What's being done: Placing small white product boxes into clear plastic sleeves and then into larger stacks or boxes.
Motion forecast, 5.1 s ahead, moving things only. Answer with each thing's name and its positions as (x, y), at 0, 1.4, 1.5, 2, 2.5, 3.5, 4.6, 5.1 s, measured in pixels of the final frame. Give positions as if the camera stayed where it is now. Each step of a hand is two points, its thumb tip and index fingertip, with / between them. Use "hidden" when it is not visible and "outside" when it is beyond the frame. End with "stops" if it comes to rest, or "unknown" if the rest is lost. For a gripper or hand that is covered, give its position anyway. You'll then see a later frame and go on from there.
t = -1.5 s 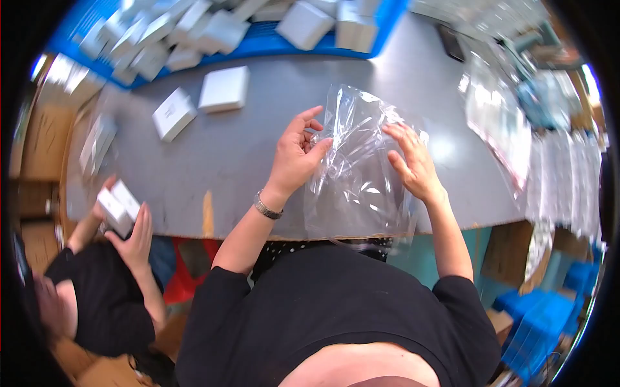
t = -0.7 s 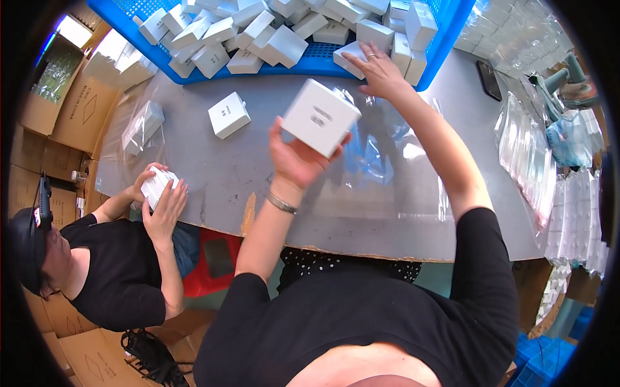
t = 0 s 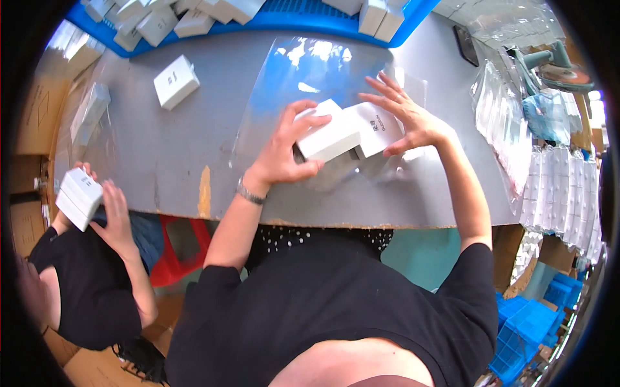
clear plastic sleeve: (325, 111) (322, 129) (324, 130) (335, 132) (328, 114) (320, 126) (285, 85) (289, 114)
small white box: (327, 132) (463, 101) (463, 101) (463, 101) (463, 101) (346, 104) (300, 75) (310, 53)
small white box: (376, 129) (452, 112) (452, 112) (452, 112) (452, 112) (348, 128) (301, 100) (305, 71)
left hand: (316, 161)/(325, 116) (315, 174)/(319, 156) (313, 166)/(313, 159) (327, 142)/(327, 140) (262, 163)/(291, 140) (314, 164)/(363, 147) (278, 144)/(241, 116) (262, 184)/(278, 149)
right hand: (381, 146)/(366, 91) (358, 200)/(346, 182) (360, 198)/(350, 181) (346, 158)/(349, 126) (402, 194)/(398, 176) (351, 146)/(362, 102) (300, 107)/(320, 65) (307, 77)/(325, 42)

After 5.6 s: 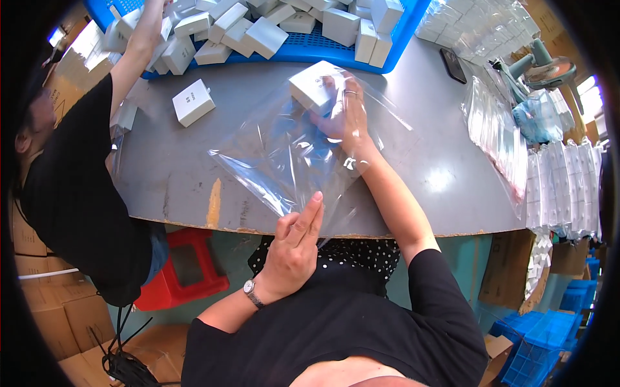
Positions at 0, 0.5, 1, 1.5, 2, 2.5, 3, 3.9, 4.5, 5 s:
clear plastic sleeve: (305, 155) (297, 148) (311, 152) (311, 152) (311, 152) (311, 152) (311, 152) (304, 150) (295, 142) (299, 146)
small white box: (265, 38) (265, 38) (265, 38) (299, 32) (371, 82) (440, 189) (412, 218) (351, 210) (280, 123) (282, 123)
small white box: (387, 13) (387, 13) (384, 12) (386, 15) (412, 108) (459, 169) (430, 202) (378, 201) (290, 103) (271, 100)
left hand: (305, 238)/(321, 205) (285, 241)/(302, 217) (260, 67)/(238, 46) (289, 46)/(277, 27) (362, 61)/(356, 45) (452, 161)/(436, 135) (388, 222)/(410, 185) (315, 184)/(309, 184) (344, 191)/(339, 191) (254, 152)/(249, 146)
right hand: (312, 114)/(331, 76) (315, 175)/(299, 137) (389, 25)/(370, 13) (400, 20)/(393, 11) (436, 81)/(423, 84) (438, 199)/(474, 163) (422, 230)/(450, 202) (382, 231)/(403, 187) (292, 139)/(311, 99) (355, 206)/(335, 195)

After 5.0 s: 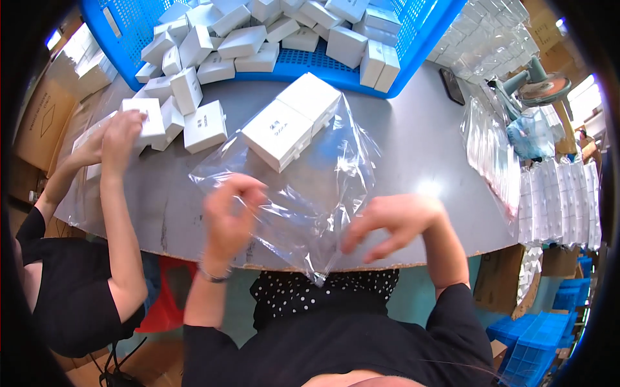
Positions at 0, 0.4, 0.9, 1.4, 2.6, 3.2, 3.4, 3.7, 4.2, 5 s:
small white box: (372, 64) (376, 72) (438, 165) (445, 199) (437, 206) (307, 193) (278, 185) (265, 180) (257, 178) (227, 172)
small white box: (387, 70) (393, 84) (422, 190) (465, 202) (420, 226) (321, 227) (282, 214) (262, 212) (264, 214) (239, 200)
small white box: (205, 127) (218, 120) (211, 123) (210, 129) stops
left hand: (262, 188)/(256, 182) (235, 142)/(216, 102) (215, 119)/(203, 90) (429, 214)/(452, 168) (295, 233)/(302, 208) (309, 224)/(313, 217) (288, 235)/(287, 225) (274, 246)/(270, 246) (268, 241)/(263, 241) (288, 256)/(280, 261)
right hand: (366, 244)/(345, 232) (375, 82)/(367, 40) (431, 188)/(448, 159) (487, 207)/(481, 213) (435, 243)/(445, 204) (330, 234)/(308, 187) (300, 222)/(283, 177) (280, 218)/(272, 171) (297, 223)/(305, 193) (258, 211)/(255, 195)

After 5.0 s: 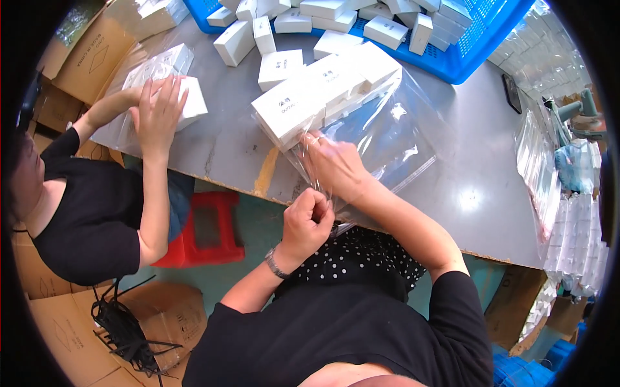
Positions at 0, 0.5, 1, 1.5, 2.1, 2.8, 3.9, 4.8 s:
small white box: (281, 70) (281, 70) (272, 64) (239, 48) (447, 180) (462, 234) (455, 239) (453, 221)
small white box: (336, 45) (336, 45) (347, 11) (483, 119) (481, 182) (473, 195) (472, 184) (464, 198)
left hand: (329, 205)/(321, 208) (257, 86)/(242, 66) (277, 90)/(262, 54) (252, 77)/(230, 43) (398, 201)/(411, 123) (411, 226)/(453, 197) (431, 246)/(470, 224) (445, 238)/(447, 165)
right hand: (308, 157)/(308, 141) (345, 65)/(348, 54) (363, 5)/(351, 10) (504, 111)/(486, 93) (472, 207)/(488, 182) (489, 202)/(485, 172) (487, 214)/(469, 193) (482, 216)/(472, 191)

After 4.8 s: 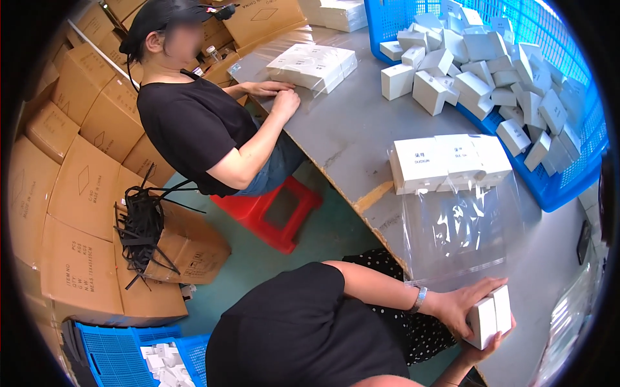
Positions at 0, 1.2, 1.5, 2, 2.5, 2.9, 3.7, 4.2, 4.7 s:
clear plastic sleeve: (455, 208) (457, 211) (454, 214) (452, 207) (455, 206) (453, 206) (429, 208) stops
small white box: (482, 322) (499, 298) (479, 278) (491, 278) (496, 197) (494, 193) stops
small white box: (501, 310) (476, 306) (452, 294) (464, 293) (477, 214) (482, 213) stops
small white box: (538, 151) (538, 151) (538, 151) (538, 151) (538, 151) (538, 151) (539, 145) (517, 222) (520, 265)
small white box: (512, 136) (512, 136) (512, 136) (512, 136) (512, 136) (512, 136) (512, 136) (491, 141) (535, 229)
left hand: (465, 337)/(505, 275) (444, 240)/(468, 214) (437, 239)/(451, 220) (436, 230)/(434, 223) (461, 220)/(454, 218) (450, 240)/(446, 235) (498, 150)/(496, 121) (508, 150)/(505, 126) (556, 212)/(536, 208)
right hand: (504, 335)/(509, 311) (472, 323)/(504, 308) (453, 309)/(482, 288) (465, 312)/(498, 287) (472, 224)/(497, 200) (477, 242)/(491, 233) (529, 148)/(545, 141) (507, 236)/(528, 212) (532, 230)/(551, 219)

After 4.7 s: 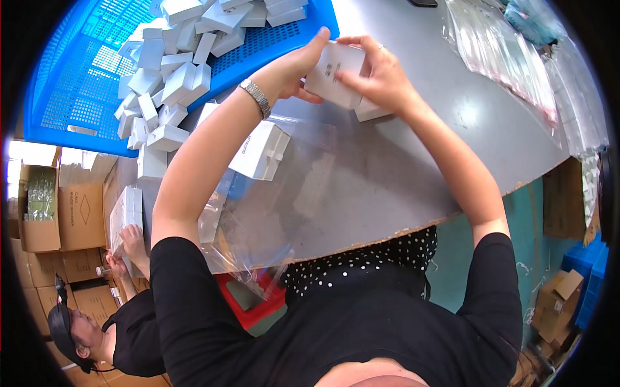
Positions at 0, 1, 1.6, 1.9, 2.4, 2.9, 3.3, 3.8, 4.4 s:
clear plastic sleeve: (266, 198) (266, 198) (255, 185) (243, 196) (233, 194) stops
small white box: (373, 108) (391, 132) (383, 120) (348, 201) (243, 195) stops
small white box: (336, 74) (400, 105) (401, 102) (364, 181) (233, 179) stops
small white box: (151, 163) (151, 163) (151, 163) (151, 163) (151, 163) (151, 163) (165, 156) (172, 190) (320, 141)
small white box: (168, 137) (168, 137) (168, 137) (168, 137) (168, 137) (168, 137) (176, 135) (167, 178) (346, 174)
left hand: (331, 32)/(324, 55) (381, 95)/(370, 117) (253, 228)/(237, 195) (242, 221)/(239, 215) (259, 207)/(256, 193) (193, 184)/(176, 172) (166, 158)/(161, 164) (147, 177)/(171, 162) (332, 207)/(287, 121)
right hand: (336, 79)/(339, 42) (411, 131)/(404, 82) (419, 132)/(412, 86) (388, 210)/(380, 155) (275, 196)/(264, 163) (291, 239)/(292, 229) (182, 135)/(172, 116) (181, 168)/(158, 177) (376, 200)/(344, 139)

